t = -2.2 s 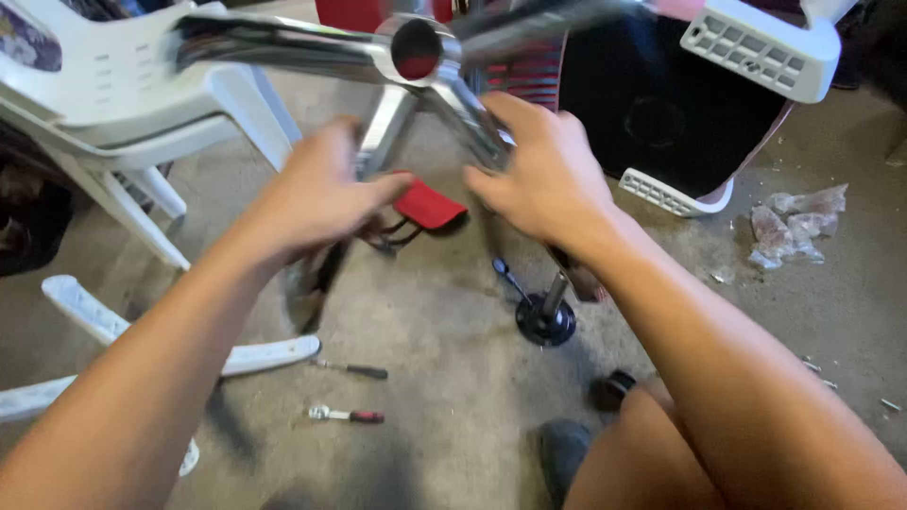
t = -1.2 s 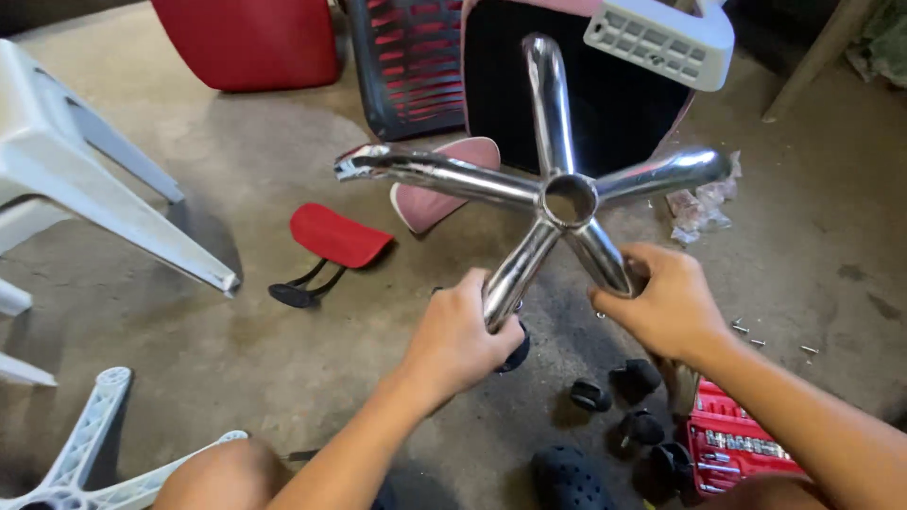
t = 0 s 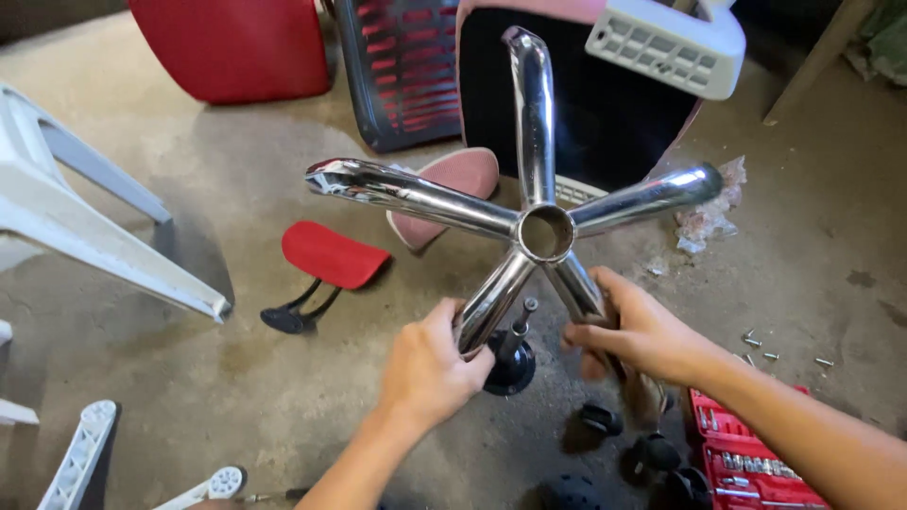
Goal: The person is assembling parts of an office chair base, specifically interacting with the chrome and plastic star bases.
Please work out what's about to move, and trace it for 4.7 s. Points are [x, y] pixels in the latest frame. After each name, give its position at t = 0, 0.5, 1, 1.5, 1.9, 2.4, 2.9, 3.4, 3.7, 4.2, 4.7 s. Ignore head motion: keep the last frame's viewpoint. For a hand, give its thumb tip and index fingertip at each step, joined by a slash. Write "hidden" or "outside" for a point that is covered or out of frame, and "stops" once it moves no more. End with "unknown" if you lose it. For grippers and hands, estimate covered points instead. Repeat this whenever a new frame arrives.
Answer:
chrome five-arm star base: [546, 234] [712, 80] [664, 185] [591, 240] [542, 263] [540, 286] [530, 316] [502, 327] [505, 336] [504, 344] [500, 342]
left hand: [484, 346]/[467, 317] [501, 253]/[465, 199] [323, 188]/[336, 180] [425, 289]/[450, 293] [517, 393]/[498, 350] [517, 440]/[488, 377] [497, 481]/[469, 415] [479, 505]/[465, 454] [473, 495]/[460, 446] [472, 488]/[460, 452] [463, 498]/[452, 448]
right hand: [573, 328]/[580, 301] [724, 250]/[679, 211] [669, 288]/[690, 252] [634, 334]/[641, 287] [595, 338]/[591, 293] [590, 360]/[587, 314] [576, 370]/[571, 336] [543, 369]/[536, 343] [540, 381]/[536, 356] [533, 393]/[539, 361] [534, 405]/[550, 382]

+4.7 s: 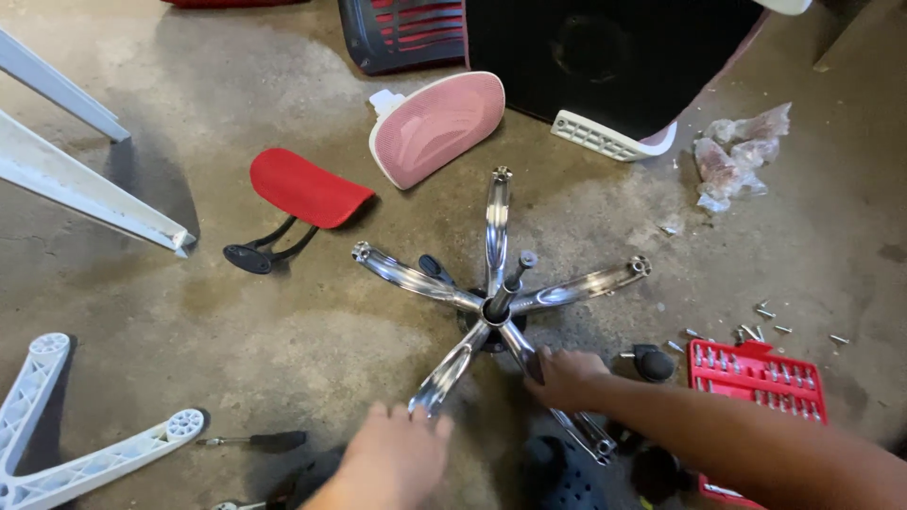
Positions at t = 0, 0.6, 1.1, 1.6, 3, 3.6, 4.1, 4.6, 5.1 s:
black rubber ring: hidden hidden hidden hidden [522, 271] [512, 221] [478, 272] [446, 318] [470, 324]
shiny silver bearing washer: hidden hidden hidden hidden hidden hidden [470, 271] [437, 318] [463, 325]
flat dark gray metal washer: [527, 258] [527, 258] [527, 258] [524, 259] [534, 263] [539, 242] [544, 251] [499, 322] hidden
left hand: [438, 485]/[432, 428] [436, 483]/[431, 423] [433, 484]/[427, 418] [438, 472]/[432, 408] [523, 292]/[537, 253] [517, 237]/[524, 208] [470, 287]/[477, 254] [445, 343]/[447, 298] [463, 342]/[467, 306]
right hand: [526, 381]/[546, 356] [510, 300]/[521, 266] [507, 291]/[518, 278] [511, 281]/[527, 272] [515, 292]/[518, 263] [525, 268]/[525, 245] [530, 271]/[524, 242] [503, 333]/[474, 289] [516, 318]/[489, 319]

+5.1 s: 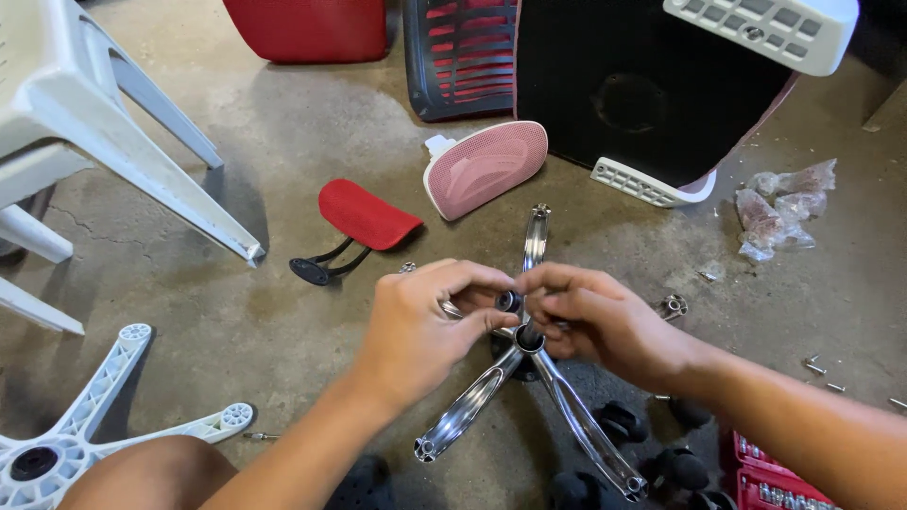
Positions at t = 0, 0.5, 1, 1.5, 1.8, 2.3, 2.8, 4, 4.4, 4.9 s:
black rubber ring: [510, 300] [534, 308] [543, 281] [566, 264] [590, 252] [553, 269] [559, 272] hidden hidden hidden
shiny silver bearing washer: [505, 300] [532, 308] [539, 281] [527, 276] [515, 274] [520, 306] [525, 287] [552, 277] stops
flat dark gray metal washer: hidden hidden hidden hidden hidden hidden hidden [605, 299] [592, 276] [583, 274]
left hand: [504, 315]/[509, 285] [538, 328]/[529, 293] [542, 298]/[539, 266] [537, 290]/[528, 264] [527, 289]/[515, 264] [530, 322]/[522, 299] [534, 303]/[525, 281] [566, 292]/[553, 267] [560, 293]/[549, 270] [555, 298]/[551, 265]
right hand: [548, 307]/[525, 306] [544, 292]/[529, 316] [557, 278]/[535, 289] [582, 258]/[564, 267] [599, 250]/[595, 255] [557, 281]/[566, 269] [563, 290]/[571, 274] [584, 319]/[579, 286] [598, 282]/[584, 271] [588, 288]/[571, 270]

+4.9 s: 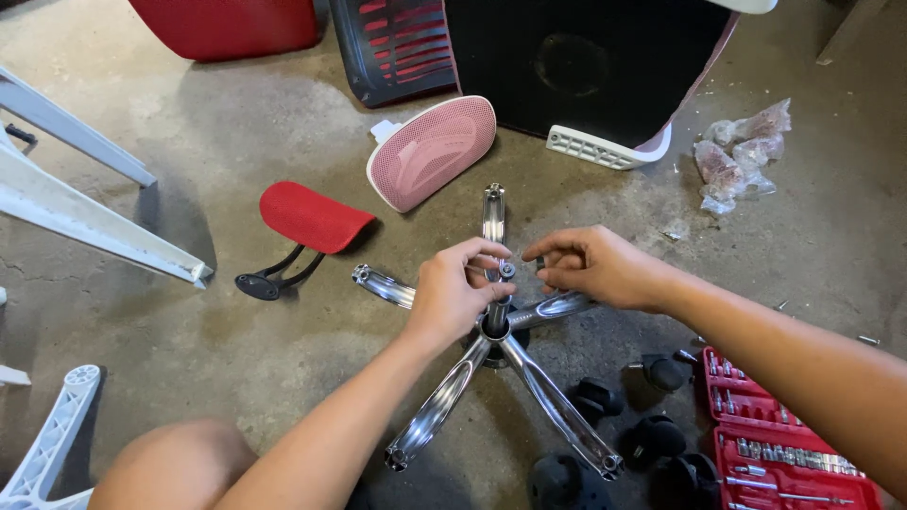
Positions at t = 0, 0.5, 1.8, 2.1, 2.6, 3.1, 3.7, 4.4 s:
black rubber ring: hidden hidden [425, 269] [385, 314] [392, 332] [420, 286] [483, 312] [483, 312]
shiny silver bearing washer: [506, 269] [506, 269] [415, 265] [371, 312] [376, 331] [413, 284] [475, 278] hidden
flat dark gray metal washer: [540, 262] [546, 262] [494, 266] hidden hidden hidden hidden hidden
left hand: [511, 293]/[505, 257] [511, 284]/[505, 262] [410, 281]/[436, 249] [361, 332]/[399, 290] [358, 351]/[405, 313] [408, 295]/[433, 285] [478, 283]/[494, 281] [427, 287]/[426, 313]
right hand: [545, 279]/[528, 259] [549, 276]/[544, 252] [504, 288]/[487, 251] [458, 344]/[432, 308] [514, 302]/[489, 310] [530, 247]/[514, 245] [535, 284]/[526, 264] [539, 436]/[537, 418]

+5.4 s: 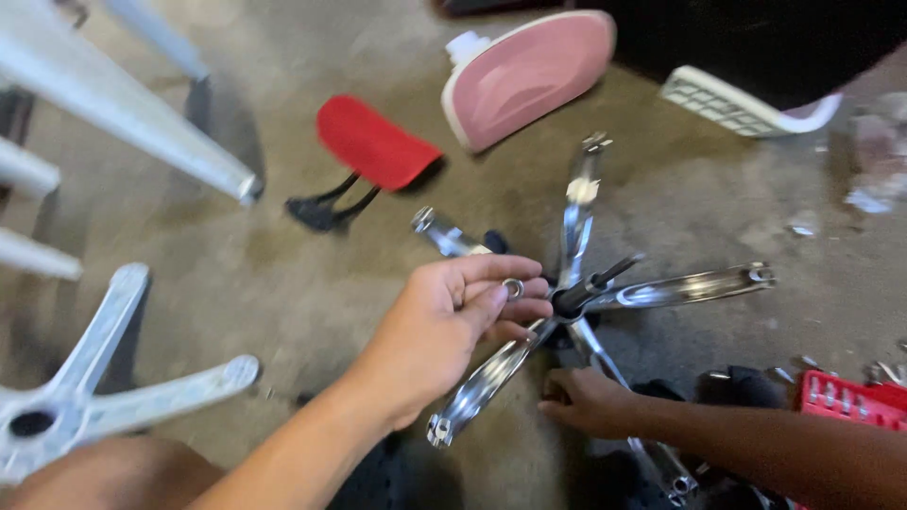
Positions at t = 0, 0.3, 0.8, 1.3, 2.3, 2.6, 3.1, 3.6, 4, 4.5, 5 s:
black rubber ring: hidden hidden [677, 305] [627, 279] [583, 301] [590, 309] [581, 319] [576, 285] [598, 276] [601, 289] [669, 232]
shiny silver bearing washer: [512, 289] [591, 289] [621, 298] [561, 264] [584, 310] [595, 320] [578, 330] [557, 279] [599, 291] [594, 294] [672, 227]
left hand: [505, 292]/[536, 273] [593, 298]/[624, 270] [625, 324]/[656, 266] [558, 288]/[597, 225] [583, 339]/[599, 274] [585, 334]/[614, 292] [580, 351]/[588, 304] [553, 289]/[574, 251] [580, 293]/[582, 261] [582, 304]/[576, 280] [682, 251]/[685, 195]
right hand: [544, 413]/[555, 399] [664, 369]/[657, 357] [731, 290]/[705, 336] [677, 252]/[677, 314] [631, 299]/[594, 300] [634, 306]/[598, 324] [627, 349]/[597, 342] [636, 310]/[602, 294] [635, 312]/[617, 292] [617, 336]/[617, 309] [691, 234]/[678, 249]

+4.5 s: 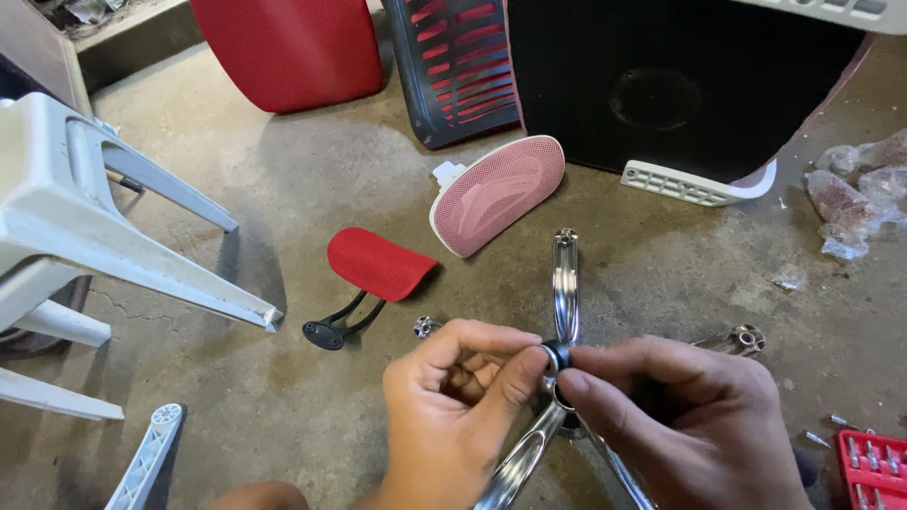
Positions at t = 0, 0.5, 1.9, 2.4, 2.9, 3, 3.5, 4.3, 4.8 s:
black rubber ring: [560, 356] [603, 307] [615, 331] [608, 337] [580, 343] [579, 343] [580, 348] stops
shiny silver bearing washer: [550, 358] [599, 303] [575, 349] [577, 355] hidden hidden hidden hidden hidden
left hand: [535, 364]/[531, 349] [602, 319]/[596, 280] [577, 366]/[575, 340] [578, 375]/[579, 348] [581, 366]/[573, 342] [582, 365]/[576, 341] [570, 370]/[571, 331] stops
right hand: [578, 390]/[576, 369] [619, 305]/[615, 318] [624, 337]/[620, 345] [613, 344]/[613, 352] [590, 362]/[593, 347] [586, 364]/[589, 346] [584, 369]/[588, 324] [642, 374]/[618, 368] [623, 347]/[610, 349]

